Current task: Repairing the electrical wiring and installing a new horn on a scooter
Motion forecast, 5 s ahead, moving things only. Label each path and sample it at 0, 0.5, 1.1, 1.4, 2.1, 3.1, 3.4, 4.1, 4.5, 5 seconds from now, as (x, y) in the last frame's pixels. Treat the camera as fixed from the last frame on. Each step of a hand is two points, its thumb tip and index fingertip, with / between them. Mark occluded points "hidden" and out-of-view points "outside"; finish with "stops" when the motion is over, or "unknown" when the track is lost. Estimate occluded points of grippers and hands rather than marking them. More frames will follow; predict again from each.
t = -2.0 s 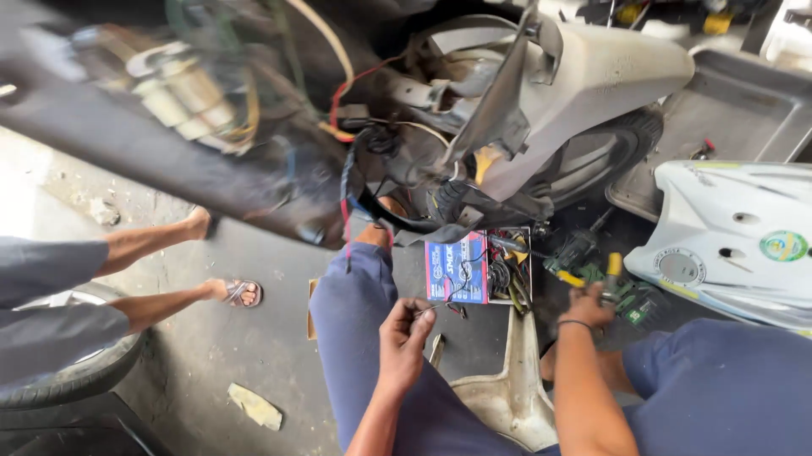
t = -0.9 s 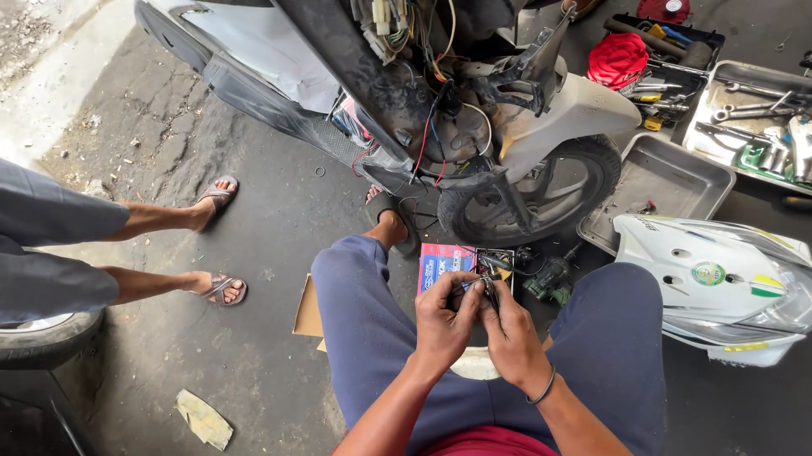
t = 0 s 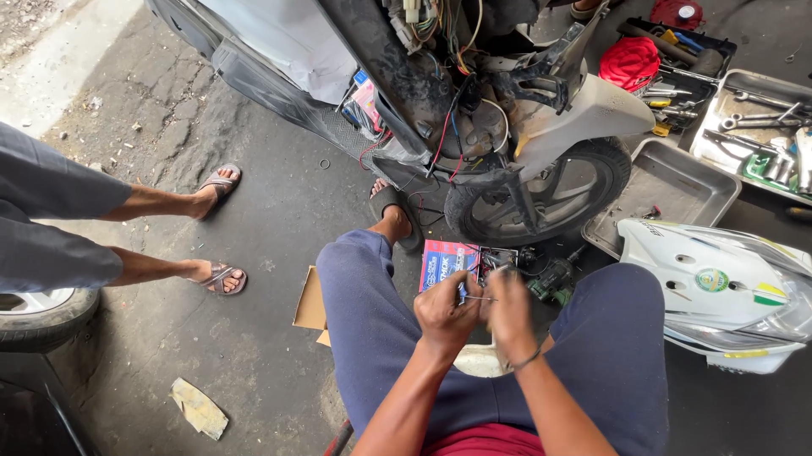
yellow-handled cutting pliers: (500, 274) (485, 283) (482, 283) (479, 284) (498, 272) (479, 270) stops
thin black wire with connectors: (464, 289) (472, 274) (474, 273) (474, 271) (461, 263) (474, 291) stops
left hand: (466, 277)/(471, 275) (472, 276)/(467, 272) (473, 277)/(470, 273) (468, 278)/(468, 276) (440, 278)/(440, 279) (433, 255)/(421, 277) (494, 303)/(493, 291) (500, 326)/(512, 321) (501, 329)/(510, 323) (485, 314)/(498, 308)
right hand: (494, 274)/(487, 283) (481, 292)/(481, 295) (479, 293)/(478, 285) (475, 294)/(474, 292) (492, 274)/(508, 272) (512, 303)/(498, 317) (509, 301)/(493, 311) (516, 324)/(500, 335) (513, 321)/(507, 315) (506, 323)/(500, 315)

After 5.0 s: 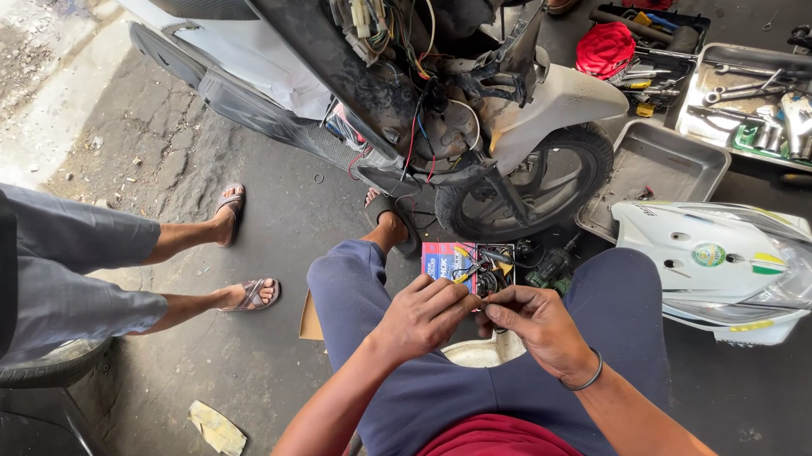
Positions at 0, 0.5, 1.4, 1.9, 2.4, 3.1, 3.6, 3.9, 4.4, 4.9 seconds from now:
short piece of wire: (483, 303) (480, 313) (477, 308) (480, 309) (479, 312) (480, 314) (480, 317) (479, 312) (483, 315) (482, 319)
left hand: (463, 304)/(476, 298) (472, 313)/(469, 315) (469, 311)/(468, 306) (459, 317)/(472, 306) (465, 323)/(471, 311) (473, 326)/(470, 315) (471, 330)/(482, 301) (472, 309)/(464, 317) (465, 321)/(475, 313) (473, 327)/(473, 321)
right hand: (489, 313)/(483, 306) (486, 317)/(483, 314) (490, 326)/(477, 318) (488, 314)/(484, 322) (485, 319)/(486, 323) (489, 318)/(487, 318) (496, 328)/(487, 336) (488, 324)/(486, 322) (487, 322)/(487, 330) (489, 325)/(489, 329)

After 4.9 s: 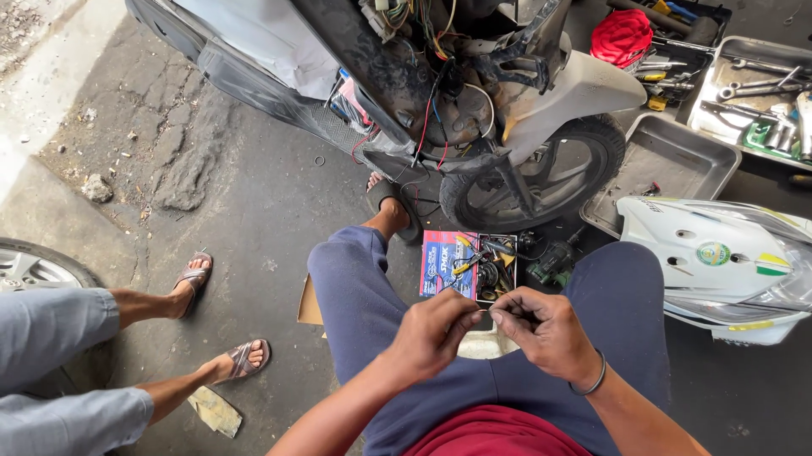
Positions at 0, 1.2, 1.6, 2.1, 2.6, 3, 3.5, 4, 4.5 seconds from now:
short piece of wire: (487, 310) (492, 308) (497, 303) (519, 289) (515, 293) hidden hidden hidden hidden
left hand: (478, 318)/(477, 312) (480, 315)/(483, 302) (486, 297)/(476, 308) (518, 298)/(519, 294) (507, 295)/(510, 299) (508, 295)/(505, 298) (505, 298)/(501, 302) (503, 292)/(497, 294) (497, 299)/(490, 292)
right hand: (494, 316)/(494, 320) (501, 310)/(499, 318) (508, 304)/(507, 295) (525, 262)/(523, 260) (527, 287)/(527, 294) (619, 225)/(625, 229) (498, 284)/(503, 279) (503, 279)/(507, 277) (502, 277)/(504, 275)

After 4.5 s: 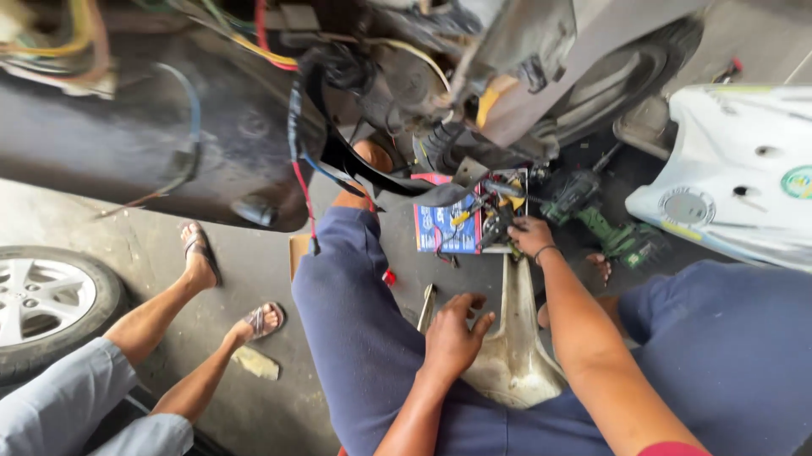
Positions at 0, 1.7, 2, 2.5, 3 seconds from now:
red and black horn: hidden (348, 241) (325, 264) (339, 272) (346, 265)
left hand: (491, 313)/(484, 298) (349, 243)/(338, 243) (325, 267)/(313, 268) (352, 268)/(341, 260) (354, 234)/(359, 232)

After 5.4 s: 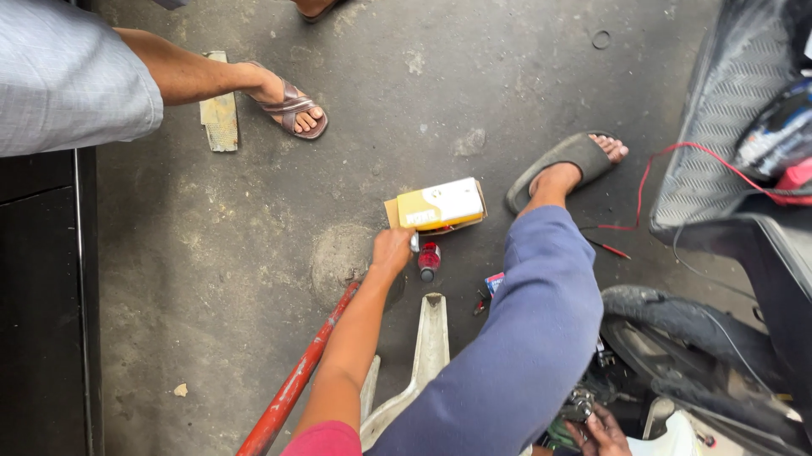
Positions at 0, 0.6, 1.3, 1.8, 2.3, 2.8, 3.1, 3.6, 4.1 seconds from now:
black horn with mounting strap: (577, 405) outside outside outside outside outside outside outside outside
metal brackets in clear plastic bag: (414, 241) outside outside outside outside outside outside outside outside
left hand: (405, 250)/(408, 238) (562, 432)/(614, 425) outside outside outside outside outside outside outside
right hand: (595, 418)/(594, 407) outside outside outside outside outside outside outside outside

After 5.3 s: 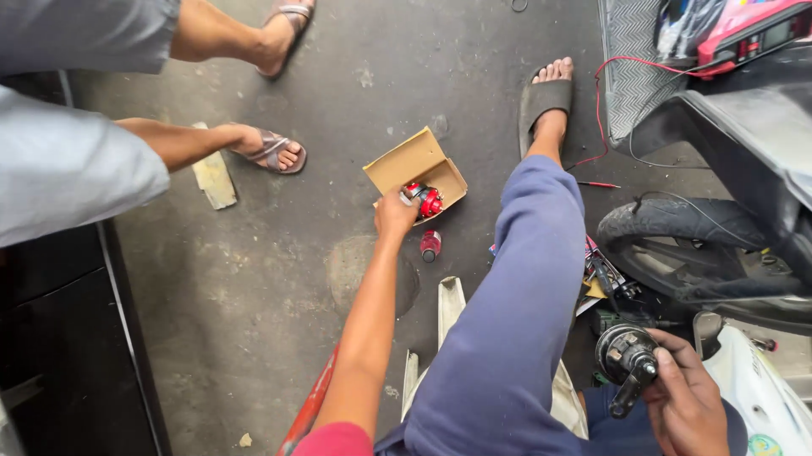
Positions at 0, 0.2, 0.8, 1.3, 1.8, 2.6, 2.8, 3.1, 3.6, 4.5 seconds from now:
black horn with mounting strap: (628, 356) (615, 342) (555, 299) (548, 274) (549, 271) hidden hidden hidden hidden hidden
red and black horn: (425, 201) (423, 197) (452, 200) (520, 232) (525, 232) (634, 324) (719, 358) outside outside outside
metal brackets in clear plastic bag: (405, 199) (406, 203) (408, 217) (458, 251) (464, 250) (582, 318) (670, 342) outside outside outside
left hand: (417, 201)/(408, 199) (426, 214)/(408, 212) (438, 221)/(429, 209) (503, 261)/(493, 241) (507, 261)/(499, 242) (605, 325)/(602, 312) (708, 364)/(701, 341) outside outside outside
right hand: (663, 352)/(649, 334) (649, 334)/(634, 315) (587, 294)/(576, 273) (582, 269)/(571, 243) (580, 267)/(572, 242) (574, 292)/(573, 291) (594, 295)/(593, 293) outside outside outside

